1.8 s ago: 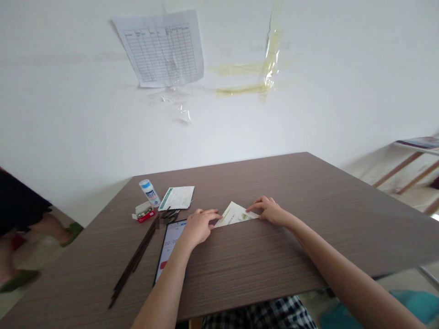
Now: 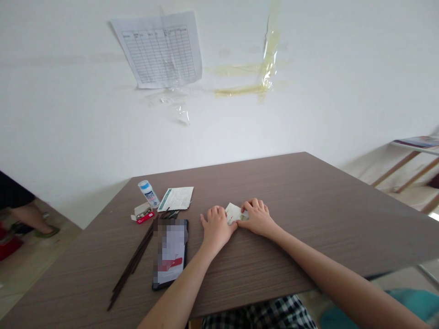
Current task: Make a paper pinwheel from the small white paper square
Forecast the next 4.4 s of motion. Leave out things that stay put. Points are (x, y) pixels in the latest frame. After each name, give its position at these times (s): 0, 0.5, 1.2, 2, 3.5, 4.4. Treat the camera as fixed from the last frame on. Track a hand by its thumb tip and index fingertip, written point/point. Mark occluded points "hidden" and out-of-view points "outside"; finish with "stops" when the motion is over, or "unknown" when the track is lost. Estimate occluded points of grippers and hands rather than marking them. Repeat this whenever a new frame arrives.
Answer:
small white printed paper square: (234, 214) (233, 214) (232, 215) (233, 216) (231, 215) (231, 205)
left hand: (232, 222)/(227, 217) (228, 224)/(227, 218) (215, 226)/(224, 220) (205, 229)/(224, 219) (218, 227)/(223, 216) (213, 216)/(222, 201)
right hand: (238, 222)/(241, 213) (242, 221)/(241, 213) (251, 217)/(239, 211) (256, 214)/(239, 211) (246, 217)/(239, 212) (244, 211)/(242, 213)

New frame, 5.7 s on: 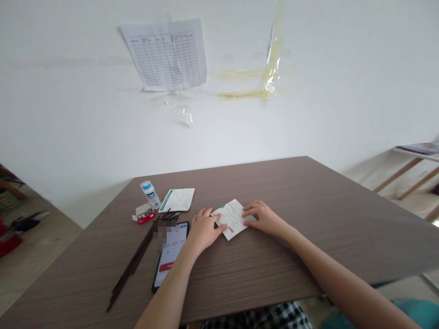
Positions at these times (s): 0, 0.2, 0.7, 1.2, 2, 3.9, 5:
small black-handled scissors: (169, 217) (169, 217) (169, 217) (171, 217) (175, 215) (245, 212) (248, 205)
left hand: (224, 226)/(221, 217) (222, 229)/(219, 215) (215, 228)/(222, 217) (166, 218)/(169, 218) (168, 218)/(173, 217) (231, 213)/(233, 212) (226, 216)/(226, 214)
right hand: (244, 223)/(240, 219) (245, 223)/(239, 220) (241, 225)/(236, 220) (240, 227)/(234, 221) (240, 227)/(235, 221) (244, 208)/(247, 216) (243, 208)/(242, 202)

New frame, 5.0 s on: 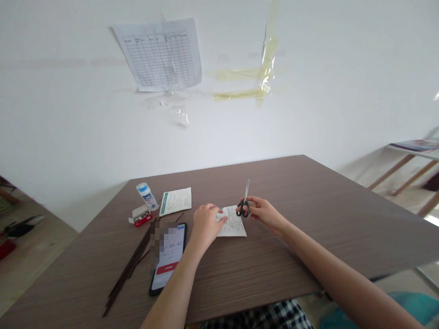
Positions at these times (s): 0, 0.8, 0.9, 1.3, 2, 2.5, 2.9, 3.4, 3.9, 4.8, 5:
small white printed paper square: (230, 222) (228, 225) (228, 224) (230, 215) (235, 196) (219, 191) (210, 184) (215, 187) stops
small black-handled scissors: (244, 205) (252, 206) (252, 205) (252, 202) (260, 195) (249, 203) (239, 218) stops
left hand: (223, 217)/(223, 215) (217, 224)/(212, 217) (215, 222)/(212, 216) (217, 211)/(219, 209) (233, 209)/(225, 213) (219, 202)/(213, 208) (212, 195)/(205, 202) (217, 199)/(210, 205) stops
right hand: (239, 208)/(239, 202) (244, 210)/(249, 204) (244, 211)/(249, 206) (241, 210)/(250, 204) (247, 198)/(257, 195) (239, 204)/(245, 205) (229, 222)/(238, 223) stops

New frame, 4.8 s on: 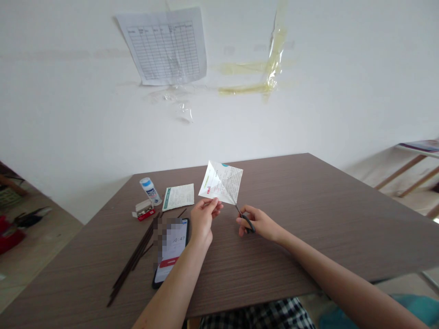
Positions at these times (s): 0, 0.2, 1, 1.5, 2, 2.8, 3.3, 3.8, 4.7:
small white printed paper square: (221, 183) (221, 183) (221, 182) (221, 183) (221, 183) (224, 183) (226, 184) (226, 184) (237, 202)
small black-handled scissors: (241, 214) (241, 214) (240, 214) (241, 215) (241, 215) (242, 215) (242, 213) (241, 213) (261, 196)
left hand: (223, 195)/(215, 202) (223, 195)/(215, 202) (223, 194)/(214, 202) (223, 195)/(214, 201) (224, 196)/(214, 202) (226, 198)/(217, 203) (227, 198)/(218, 203) (226, 198)/(218, 203) (226, 203)/(220, 205)
right hand: (232, 221)/(239, 220) (232, 221)/(239, 220) (230, 222)/(239, 221) (230, 224)/(238, 222) (230, 224)/(238, 221) (231, 223)/(239, 220) (231, 221)/(239, 219) (231, 222)/(238, 219) (251, 202)/(258, 194)

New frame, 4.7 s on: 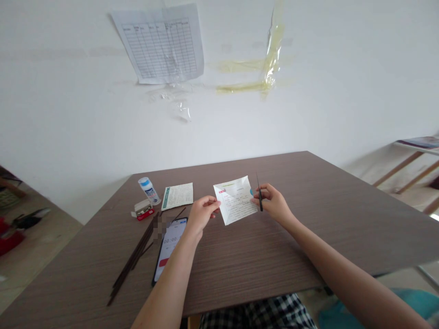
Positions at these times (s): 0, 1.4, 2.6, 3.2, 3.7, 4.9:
small white printed paper square: (235, 200) (238, 186) (218, 180) stops
small black-handled scissors: (260, 195) (262, 193) (239, 214) stops
left hand: (225, 202)/(219, 204) (233, 200)/(228, 203) (217, 195)/(211, 197) stops
right hand: (250, 200)/(257, 193) (250, 196)/(258, 192) (231, 218)/(232, 224) stops

